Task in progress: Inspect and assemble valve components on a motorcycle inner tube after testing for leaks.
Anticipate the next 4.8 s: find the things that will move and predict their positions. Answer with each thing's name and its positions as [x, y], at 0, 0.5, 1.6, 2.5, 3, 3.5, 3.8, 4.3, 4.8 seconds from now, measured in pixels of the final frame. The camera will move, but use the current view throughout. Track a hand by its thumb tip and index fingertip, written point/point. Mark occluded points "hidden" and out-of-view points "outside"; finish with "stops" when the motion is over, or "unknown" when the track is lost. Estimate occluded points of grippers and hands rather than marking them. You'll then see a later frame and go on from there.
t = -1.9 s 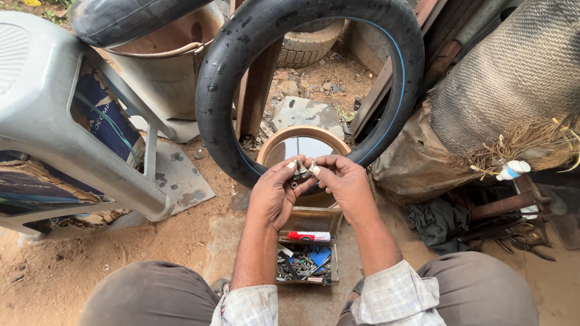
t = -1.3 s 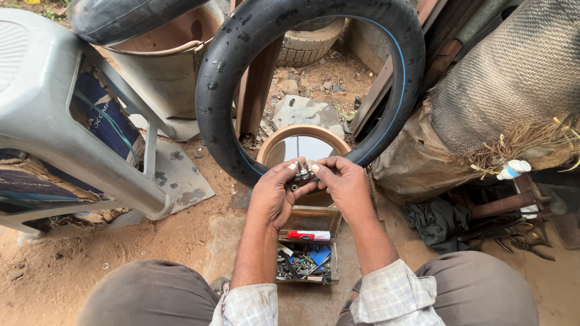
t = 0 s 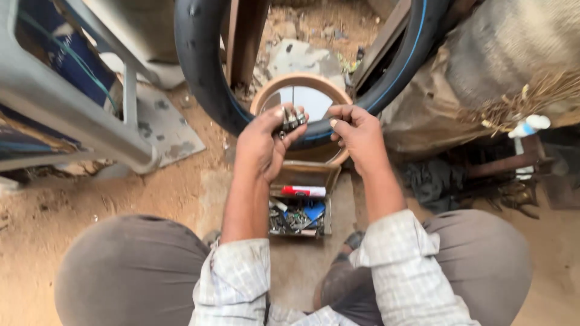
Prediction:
bunch of metal valve stems and nut: [292, 121] [285, 118] [282, 118] stops
left hand: [277, 112]/[289, 107] [270, 107]/[282, 102] stops
right hand: [332, 123]/[329, 113] [309, 214]/[307, 217] [303, 209]/[295, 205] [315, 217]/[303, 198] [299, 210]/[295, 205] [300, 212]/[300, 209] [301, 198]/[301, 201] [324, 114]/[318, 107] [317, 119]/[309, 111]

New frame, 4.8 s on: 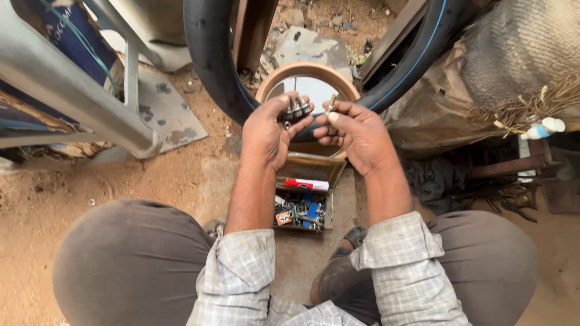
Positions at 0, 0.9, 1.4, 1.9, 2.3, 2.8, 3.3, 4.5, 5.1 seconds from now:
bunch of metal valve stems and nut: [295, 110] [299, 115] [304, 117] [304, 116] [301, 114] [301, 114] [300, 114] [288, 119] [284, 119]
single brass valve stem: [330, 107] [332, 105] [323, 107] [327, 105] [340, 107] [341, 106] [343, 108] hidden hidden
left hand: [283, 99]/[296, 95] [286, 102]/[300, 98] [279, 94]/[303, 102] [278, 91]/[303, 100] [276, 97]/[298, 101] [277, 97]/[299, 99] [276, 97]/[300, 100] [276, 104]/[287, 106] [271, 104]/[285, 106]
right hand: [333, 115]/[326, 107] [343, 112]/[334, 104] [334, 114]/[330, 108] [338, 113]/[333, 106] [347, 113]/[341, 102] [347, 114]/[341, 102] [349, 117]/[342, 105] [313, 215]/[315, 217] [303, 241]/[287, 217]

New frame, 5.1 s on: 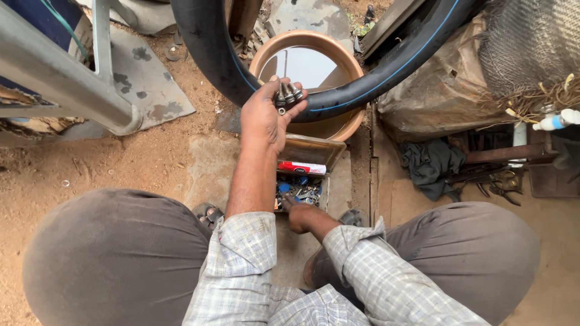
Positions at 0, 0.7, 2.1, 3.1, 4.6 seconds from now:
left hand: [274, 79]/[288, 81] [270, 81]/[283, 82] [275, 77]/[286, 79] [275, 77]/[285, 83] [292, 154]/[289, 160]
right hand: [299, 222]/[283, 198] [315, 212]/[312, 214] [299, 208]/[294, 205] [313, 196]/[314, 196] [315, 187]/[320, 190]

